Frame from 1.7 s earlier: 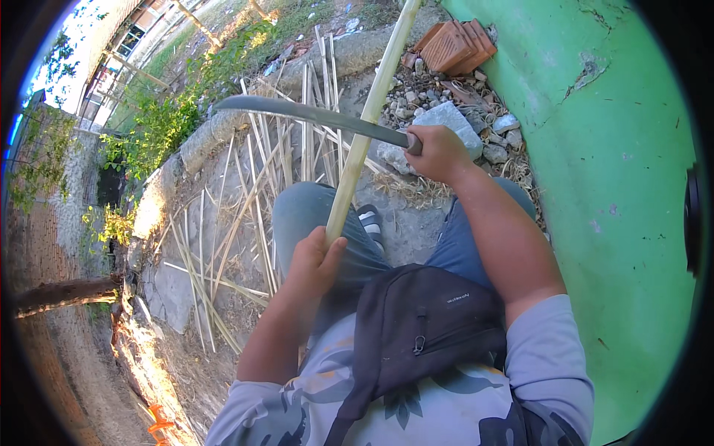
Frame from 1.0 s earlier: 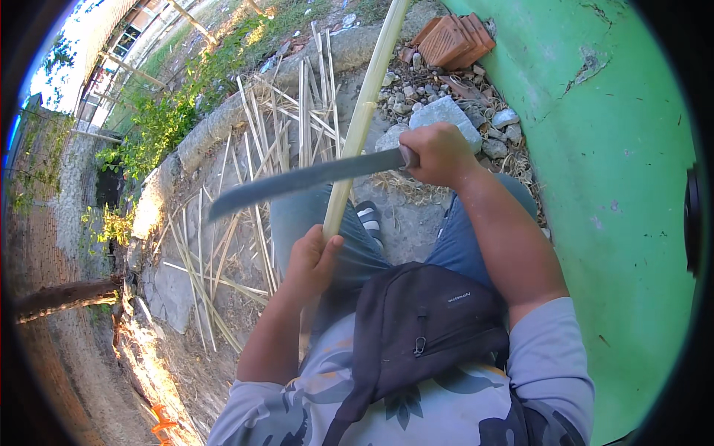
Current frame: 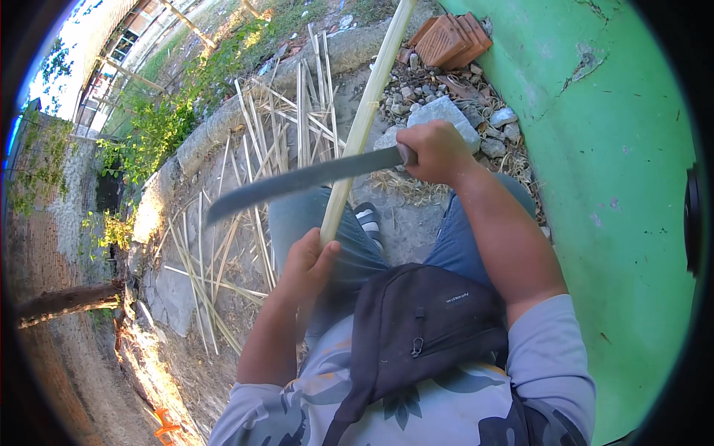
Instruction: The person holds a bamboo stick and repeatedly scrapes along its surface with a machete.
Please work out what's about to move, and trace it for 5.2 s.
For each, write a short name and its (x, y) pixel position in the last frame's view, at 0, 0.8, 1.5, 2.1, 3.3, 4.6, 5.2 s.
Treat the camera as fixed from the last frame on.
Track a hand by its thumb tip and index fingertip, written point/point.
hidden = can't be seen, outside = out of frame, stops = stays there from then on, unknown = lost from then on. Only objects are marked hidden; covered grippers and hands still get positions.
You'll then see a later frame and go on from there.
long steel machete: (319, 174) (349, 76) (322, 143) (322, 147) (317, 160) (317, 178) (324, 134)
pale bamboo stick: (349, 164) (350, 159) (352, 161) (354, 164) (354, 148) (357, 155) (358, 156)
left hand: (339, 243)/(332, 251) (345, 253)/(333, 250) (340, 257)/(332, 252) (341, 260)/(332, 253) (338, 236)/(332, 250) (343, 251)/(330, 248) (343, 248)/(329, 247)
right hand: (406, 151)/(407, 145) (423, 131)/(428, 127) (416, 142)/(419, 134) (413, 142)/(416, 134) (413, 153)/(416, 143) (407, 159)/(409, 151) (412, 145)/(414, 142)

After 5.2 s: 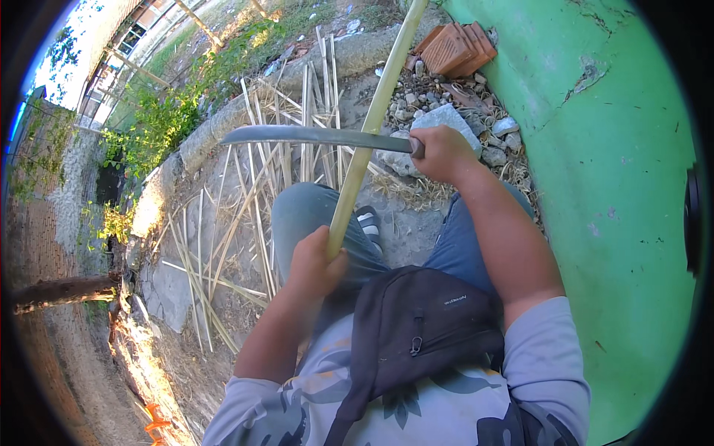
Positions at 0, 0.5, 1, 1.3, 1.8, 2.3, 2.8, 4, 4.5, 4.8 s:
long steel machete: (328, 137) (328, 131) (330, 134) (338, 109) (338, 113) (336, 135) (335, 145) (349, 88) (354, 85) (331, 164)
right hand: (413, 151)/(416, 148) (413, 157)/(414, 150) (411, 154)/(414, 151) (419, 152)/(420, 146) (416, 150)/(419, 145) (417, 156)/(420, 149) (417, 152)/(421, 148) (423, 137)/(428, 133) (424, 136)/(429, 131) (418, 149)/(422, 142)

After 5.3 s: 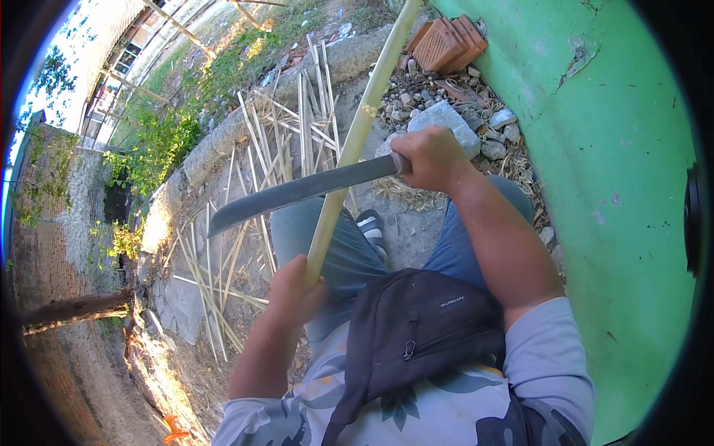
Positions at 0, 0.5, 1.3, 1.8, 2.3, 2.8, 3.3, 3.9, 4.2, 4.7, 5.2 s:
long steel machete: (315, 185) (315, 186) (343, 111) (319, 134) (320, 135) (324, 116) (315, 127) (324, 115) (316, 133) (315, 128) (317, 176)
pale bamboo stick: (344, 172) (340, 173) (343, 181) (336, 179) (340, 177) (343, 177) (348, 180) (351, 181) (347, 182) (357, 183) (349, 185)
left hand: (320, 282)/(309, 277) (317, 285)/(307, 282) (320, 290)/(310, 287) (325, 287)/(312, 284) (331, 284)/(319, 281) (330, 285)/(321, 282) (335, 294)/(325, 288) (333, 298)/(324, 290) (325, 288)/(320, 282) (314, 277)/(318, 270) (318, 257)/(316, 259)
right hand: (408, 158)/(409, 150) (404, 165)/(405, 157) (419, 146)/(420, 144) (407, 156)/(409, 148) (410, 153)/(413, 147) (405, 153)/(410, 148) (407, 151)/(408, 144) (410, 151)/(411, 143) (404, 154)/(407, 143) (404, 153)/(409, 144) (403, 168)/(403, 159)

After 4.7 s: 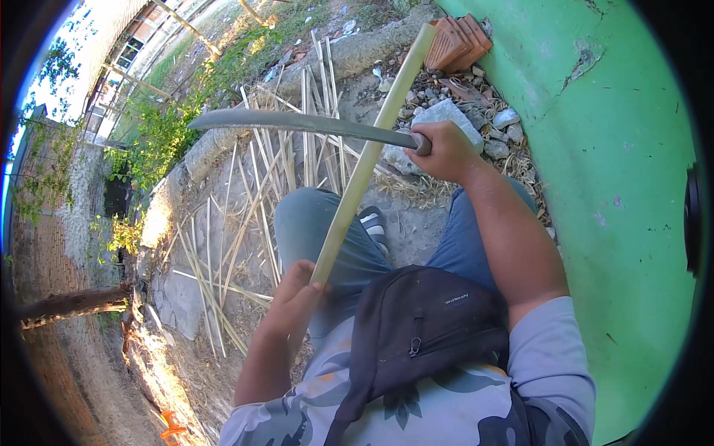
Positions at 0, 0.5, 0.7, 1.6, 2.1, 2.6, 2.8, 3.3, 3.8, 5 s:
long steel machete: (319, 124) (320, 172) (329, 133) (333, 132) (329, 136) (329, 118) (318, 165) (318, 169) (320, 165) (324, 191)
pale bamboo stick: (360, 180) (352, 181) (350, 174) (346, 173) (326, 170) (335, 168) (337, 176) (340, 177) (336, 175) (341, 174)
left hand: (315, 273)/(320, 266) (320, 253)/(318, 255) (318, 251)/(318, 254) (317, 252)/(318, 255) (309, 244)/(316, 250) (314, 249)/(318, 253) (315, 249)/(318, 253) (316, 251)/(317, 255) (315, 253)/(317, 253) (320, 267)/(313, 260)
right hand: (407, 151)/(412, 141) (407, 165)/(406, 156) (414, 153)/(412, 146) (417, 151)/(418, 145) (415, 147)/(425, 139) (411, 140)/(421, 137) (404, 153)/(412, 148) stops

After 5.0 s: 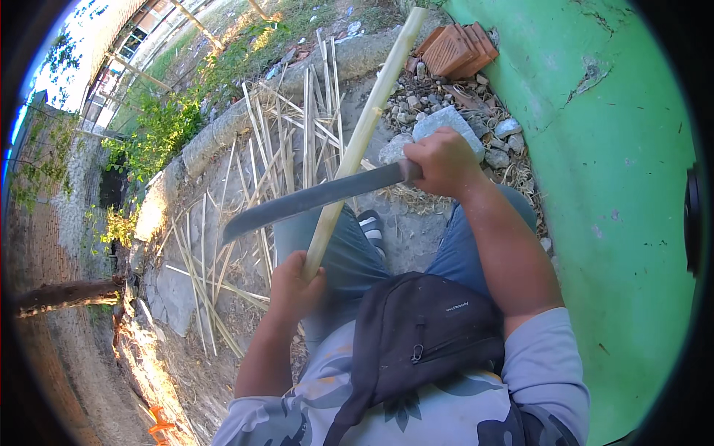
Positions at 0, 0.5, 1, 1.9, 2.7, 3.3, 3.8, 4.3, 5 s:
long steel machete: (327, 193) (327, 171) (330, 162) (317, 186) (364, 89) (374, 81) (354, 98) (384, 56) (326, 121)
pale bamboo stick: (345, 176) (344, 182) (341, 190) (326, 197) (333, 190) (329, 190) (332, 190) (343, 194) (331, 184)
left hand: (319, 270)/(312, 262) (311, 280)/(305, 270) (305, 287)/(300, 277) (302, 294)/(297, 288) (295, 300)/(293, 294) (292, 304)/(287, 295) (293, 309)/(290, 301) (291, 317)/(289, 307) (297, 299)/(292, 291)
right hand: (415, 164)/(419, 157) (419, 156)/(424, 151) (417, 160)/(424, 154) (407, 173)/(409, 164) (429, 143)/(436, 137) (434, 137)/(437, 133) (428, 143)/(433, 139) (438, 130)/(441, 125) (418, 151)/(422, 144)

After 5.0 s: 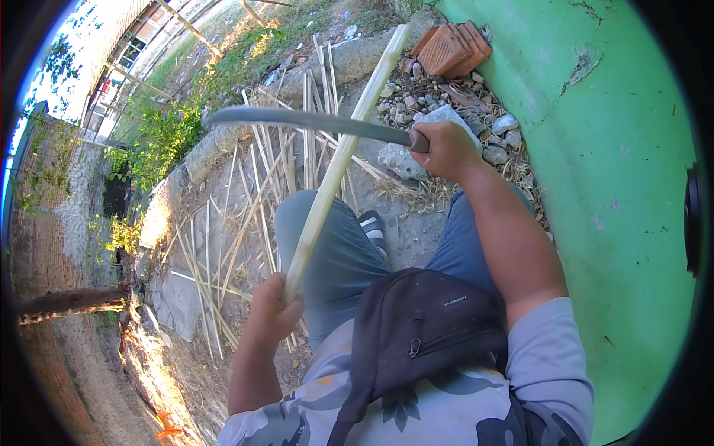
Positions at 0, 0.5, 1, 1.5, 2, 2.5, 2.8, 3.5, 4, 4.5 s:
long steel machete: (324, 123) (314, 152) (325, 147) (333, 134) (342, 109) (355, 83) (334, 109) (328, 136) (325, 126) (335, 120)
pale bamboo stick: (330, 184) (336, 187) (344, 190) (345, 192) (342, 191) (339, 192) (330, 190) (329, 188) (331, 188) (335, 189)
left hand: (299, 297)/(294, 289) (306, 300)/(300, 293) (306, 309)/(301, 300) (302, 316)/(298, 306) (294, 322)/(290, 313) (287, 330)/(283, 317) (287, 321)/(281, 315) (292, 301)/(288, 302) (303, 266)/(313, 279) (314, 262)/(318, 275)
right hand: (413, 149)/(417, 142) (408, 153)/(411, 145) (418, 149)/(421, 140) (423, 142)/(427, 134) (432, 132)/(436, 125) (436, 125)/(443, 118) (426, 138)/(431, 132) (422, 144)/(427, 135) (420, 146)/(424, 139) (414, 155)/(420, 149)

